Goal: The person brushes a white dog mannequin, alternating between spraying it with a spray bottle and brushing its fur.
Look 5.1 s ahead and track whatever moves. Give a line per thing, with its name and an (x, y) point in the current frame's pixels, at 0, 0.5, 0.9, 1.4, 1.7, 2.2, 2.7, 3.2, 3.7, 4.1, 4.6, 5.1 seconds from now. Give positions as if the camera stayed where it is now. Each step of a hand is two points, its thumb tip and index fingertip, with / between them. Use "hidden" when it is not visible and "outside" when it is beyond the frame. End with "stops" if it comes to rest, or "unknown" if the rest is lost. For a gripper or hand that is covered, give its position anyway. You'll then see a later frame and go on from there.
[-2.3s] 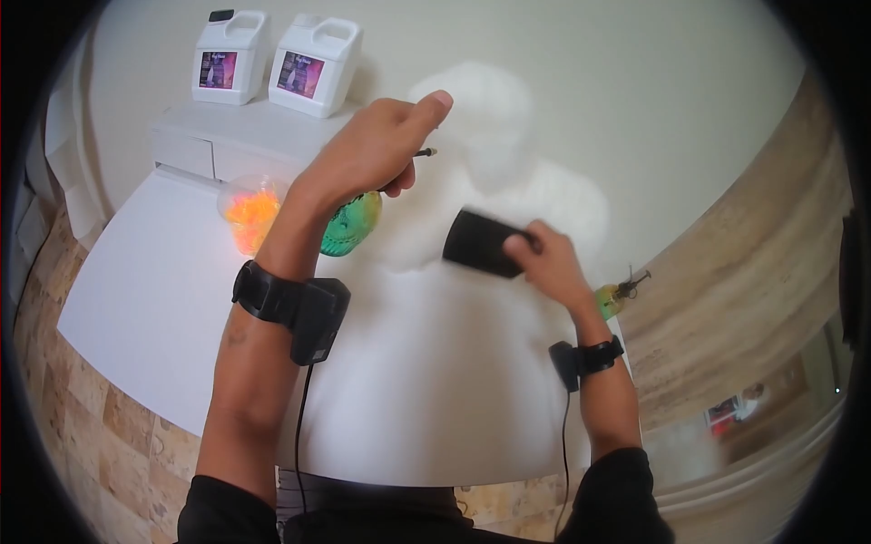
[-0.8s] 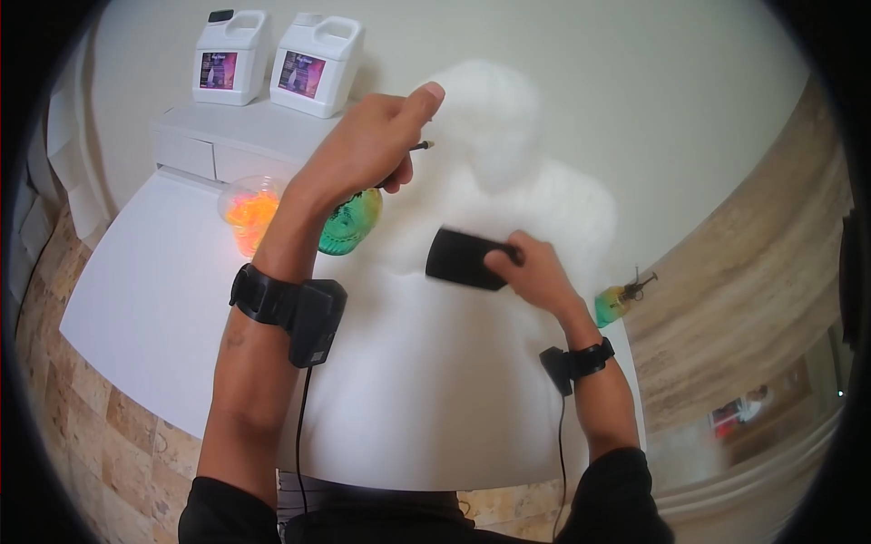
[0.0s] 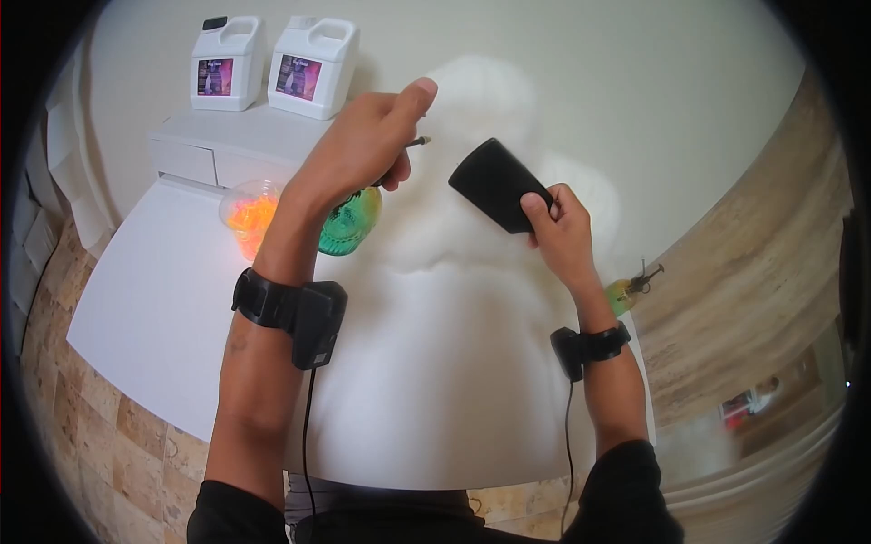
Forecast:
black paddle hairbrush: (498, 185) (458, 267) (526, 154) (482, 213) (446, 279) (484, 163) (453, 227) (481, 200) (428, 257) (501, 199) (446, 271) (515, 168)
green and yellow glass spray bottle: (350, 218) (347, 215) (347, 217) (348, 217) (344, 215) (344, 216) (344, 215) (345, 216) (350, 214) (362, 211) (370, 212) (372, 207)
right hand: (525, 192)/(536, 211) (483, 258)/(499, 270) (552, 166)/(552, 190) (504, 219)/(519, 232) (469, 275)/(492, 273) (519, 181)/(522, 191) (486, 240)/(495, 243) (515, 220)/(514, 226) (464, 261)/(474, 271) (533, 225)/(531, 233) (482, 270)/(493, 277) (556, 185)/(550, 200)

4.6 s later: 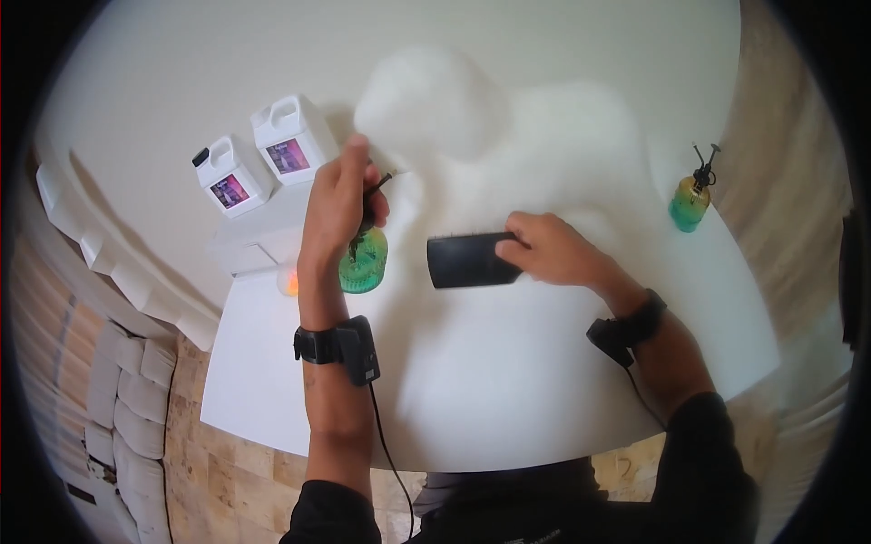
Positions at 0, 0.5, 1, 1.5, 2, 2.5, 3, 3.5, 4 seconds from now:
black paddle hairbrush: (472, 260) (474, 146) (467, 208) (474, 218) (478, 186) (479, 157) (475, 205) (469, 198) (486, 178)
left hand: (358, 132)/(369, 184) (346, 128)/(364, 178) (332, 129)/(350, 183) (348, 127)/(366, 177) (347, 131)/(365, 179) (345, 131)/(363, 180) (346, 133)/(363, 179) (348, 130)/(364, 181) (340, 130)/(357, 185)
right hand: (504, 246)/(521, 246) (519, 139)/(528, 153) (504, 198)/(522, 197) (508, 196)/(526, 202) (516, 173)/(531, 185) (522, 156)/(530, 173) (509, 198)/(523, 212) (503, 190)/(513, 207) (523, 175)/(536, 191)

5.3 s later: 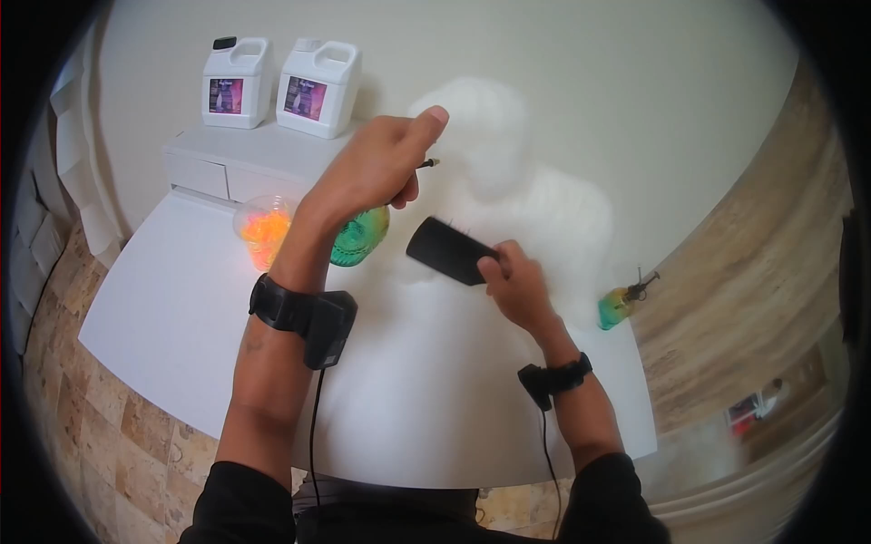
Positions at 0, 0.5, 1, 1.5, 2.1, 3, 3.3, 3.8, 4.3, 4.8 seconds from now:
black paddle hairbrush: (449, 252) (512, 188) (425, 297) (461, 249) (506, 225) (554, 223) (531, 230) (509, 260) (497, 276) (569, 216)
green and yellow glass spray bottle: (359, 233) (358, 233) (360, 232) (360, 232) (364, 233) (367, 234) (377, 241) (379, 250) (420, 249) (426, 243)
left hand: (447, 110)/(413, 166) (449, 111)/(412, 166) (451, 110)/(413, 167) (451, 111)/(413, 166) (455, 118)/(419, 171) (462, 124)/(421, 173) (473, 137)/(436, 193) (492, 166)/(441, 212) (520, 163)/(472, 205) (510, 137)/(473, 186)
right hand: (486, 259)/(494, 257) (536, 208)/(531, 217) (458, 295)/(465, 298) (492, 256)/(493, 262) (535, 233)/(527, 246) (579, 233)/(568, 246) (559, 233)/(552, 250) (535, 258)/(537, 269) (523, 273)/(530, 286) (593, 219)/(588, 240)

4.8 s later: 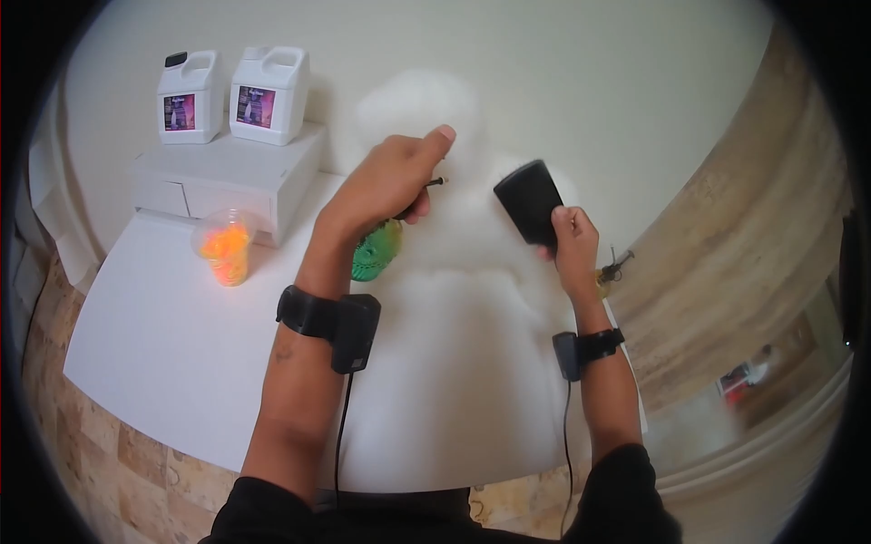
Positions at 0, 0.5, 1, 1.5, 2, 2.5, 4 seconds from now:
black paddle hairbrush: (531, 203) (468, 292) (498, 233) (507, 238) (467, 300) (535, 210) (550, 209)
green and yellow glass spray bottle: (376, 248) (351, 251) (384, 246) (385, 260) (375, 260) (412, 250) (423, 257)
left hand: (455, 128)/(421, 183) (443, 152)/(402, 199) (463, 128)/(427, 179) (491, 174)/(438, 213) (469, 151)/(428, 196) (486, 132)/(452, 189) (491, 139)/(461, 197)
right hand: (556, 205)/(553, 226) (493, 281)/(502, 288) (526, 233)/(523, 248) (534, 239)/(535, 254) (490, 290)/(505, 301) (562, 212)/(556, 229) (572, 212)/(566, 232)

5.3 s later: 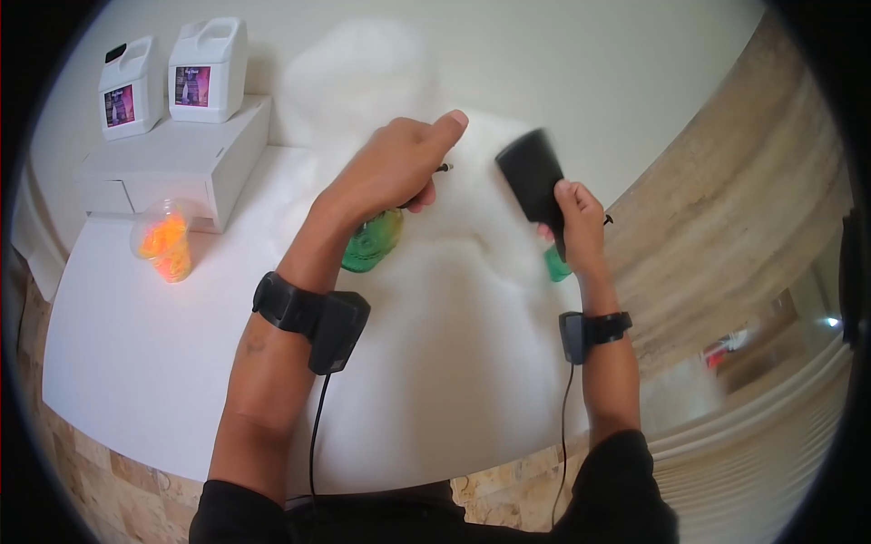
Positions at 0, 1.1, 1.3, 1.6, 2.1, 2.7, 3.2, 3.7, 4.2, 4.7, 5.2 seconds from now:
black paddle hairbrush: (533, 175) (517, 207) (489, 284) (547, 176) (509, 270) (500, 258) (549, 174) (515, 260) (507, 251) (546, 191) (534, 232)
green and yellow glass spray bottle: (372, 238) (366, 233) (352, 247) (376, 232) (362, 248) (370, 252) (405, 249) (393, 254) (385, 248) (405, 251) (412, 257)
left hand: (467, 119)/(423, 176) (455, 98)/(416, 160) (473, 155)/(418, 199) (461, 98)/(421, 162) (476, 159)/(426, 209) (473, 138)/(425, 189) (473, 112)/(445, 175) (487, 138)/(447, 191) (460, 143)/(432, 184) (477, 143)/(457, 170) (481, 149)/(464, 178)
right hand: (553, 182)/(549, 204) (545, 204)/(545, 226) (508, 268)/(523, 276) (571, 179)/(565, 201) (530, 255)/(544, 269) (522, 247)/(536, 260) (573, 180)/(571, 202) (532, 256)/(546, 265) (530, 244)/(540, 255) (572, 192)/(569, 212) (557, 232)/(561, 248)

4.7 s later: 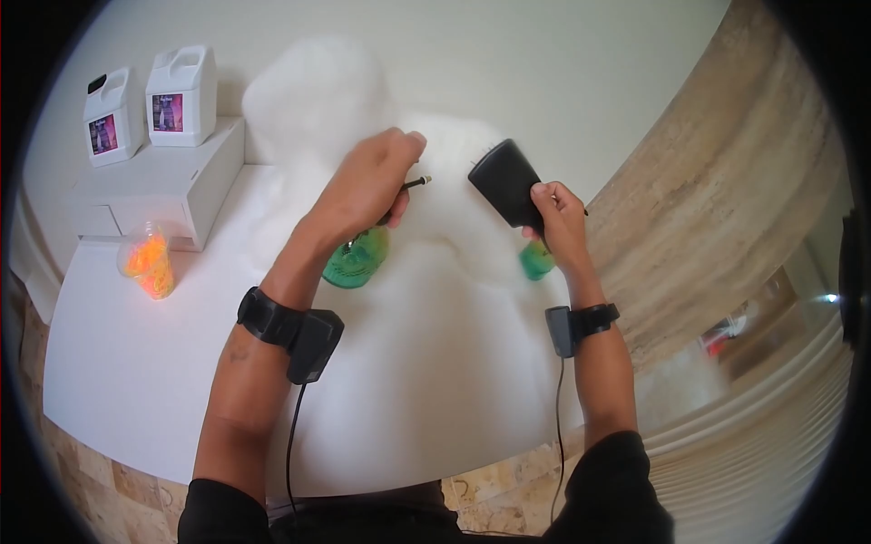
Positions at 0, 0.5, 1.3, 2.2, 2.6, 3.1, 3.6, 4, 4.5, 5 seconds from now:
black paddle hairbrush: (508, 184) (502, 228) (520, 205) (523, 187) (495, 275) (518, 178) (475, 230) (466, 216) (494, 179) (471, 204)
green and yellow glass spray bottle: (355, 253) (364, 259) (363, 258) (370, 260) (369, 264) (366, 255) (332, 248) (336, 249) (348, 242) (359, 245)
left hand: (416, 139)/(402, 169) (424, 145)/(411, 176) (426, 141)/(405, 180) (429, 138)/(410, 185) (441, 145)/(410, 196) (427, 124)/(403, 181) (411, 122)/(378, 177) (407, 118)/(381, 177) (408, 118)/(381, 172) (413, 129)/(388, 180)
right hand: (534, 182)/(534, 204) (525, 225)/(532, 242) (537, 203)/(539, 225) (545, 183)/(538, 206) (512, 257)/(529, 277) (544, 176)/(530, 198) (501, 221)/(514, 241) (500, 195)/(511, 224) (527, 177)/(528, 207) (500, 198)/(507, 220)

